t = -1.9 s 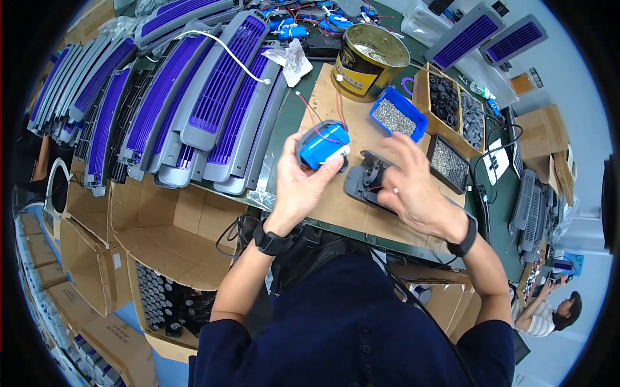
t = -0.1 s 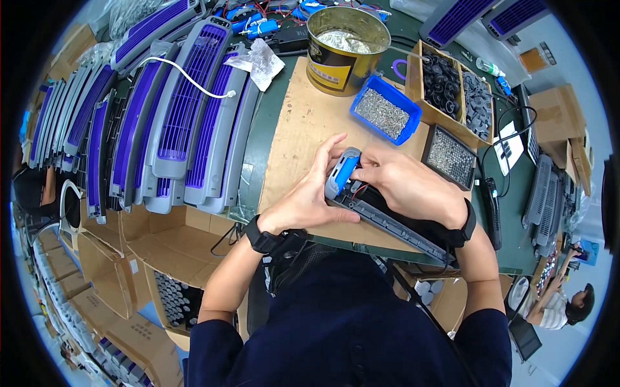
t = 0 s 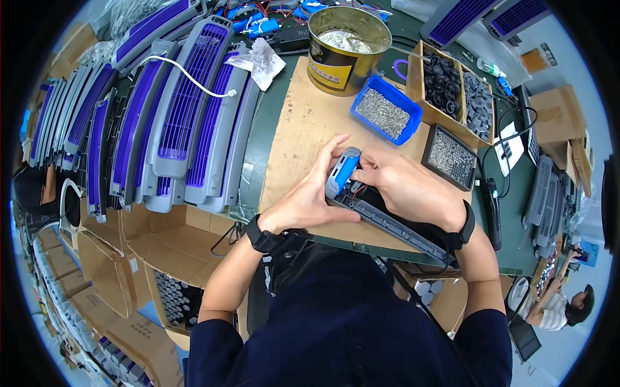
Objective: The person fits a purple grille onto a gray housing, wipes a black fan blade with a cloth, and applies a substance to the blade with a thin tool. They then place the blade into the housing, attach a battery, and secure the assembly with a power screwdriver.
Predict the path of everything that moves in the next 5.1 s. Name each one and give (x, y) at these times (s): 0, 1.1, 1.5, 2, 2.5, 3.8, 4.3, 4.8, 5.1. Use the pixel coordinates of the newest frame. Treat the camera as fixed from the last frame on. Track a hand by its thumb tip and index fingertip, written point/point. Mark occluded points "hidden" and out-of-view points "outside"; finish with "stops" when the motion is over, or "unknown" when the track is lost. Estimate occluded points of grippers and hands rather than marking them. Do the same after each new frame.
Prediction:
blue battery pack on gray end cap: (342, 172) (356, 178) (486, 179) (545, 254) (539, 256) (433, 199) stops
long gray fan housing: (392, 221) (400, 225) (462, 180) (504, 225) (504, 227) (369, 176) (367, 177) stops
black corded power screwdriver: (492, 213) (492, 213) hidden hidden hidden (537, 151) (532, 149) (562, 176) (557, 177)
left hand: (359, 221)/(347, 133) (369, 226)/(362, 141) (449, 246)/(511, 139) (503, 263)/(571, 213) (487, 260)/(558, 255) (409, 220)/(449, 189) stops
right hand: (375, 188)/(360, 180) (385, 186)/(368, 186) (553, 306)/(563, 265) (554, 279)/(563, 205) (547, 274)/(562, 190) (548, 178)/(522, 131) (542, 176)/(510, 129) (579, 235)/(568, 162) (574, 236)/(551, 160)

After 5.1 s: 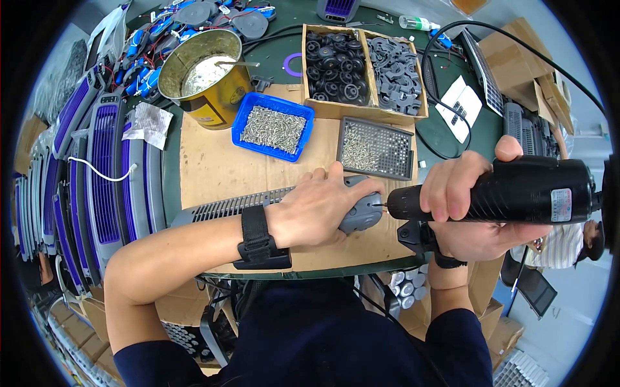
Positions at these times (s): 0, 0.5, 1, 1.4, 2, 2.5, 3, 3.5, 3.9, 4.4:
blue battery pack on gray end cap: (364, 206) (361, 207) (361, 205) (364, 206) (318, 265) (320, 275) (314, 284) (315, 285) (317, 285) (312, 273)
long gray fan housing: (273, 208) (274, 207) (269, 207) (268, 208) (295, 277) (301, 288) (296, 297) (296, 299) (299, 298) (293, 284)
black corded power screwdriver: (494, 193) (476, 221) (474, 225) (477, 127) (462, 116) (509, 169) (468, 191) (456, 190) (456, 192) (471, 118)
left hand: (342, 233)/(376, 185) (338, 231)/(380, 187) (338, 231)/(379, 184) (328, 230)/(364, 174) (308, 311)/(326, 224) (311, 316)/(330, 233) (308, 325)/(322, 243) (309, 324)/(326, 245) (311, 323)/(329, 246) (307, 314)/(319, 233)
right hand: (555, 240)/(501, 131) (523, 263)/(449, 164) (534, 262)/(459, 155) (519, 158)/(476, 93) (501, 138)/(451, 90) (564, 211)/(543, 123) (549, 193)/(501, 122) (536, 190)/(483, 125) (533, 194)/(483, 147) (515, 145)/(468, 87)

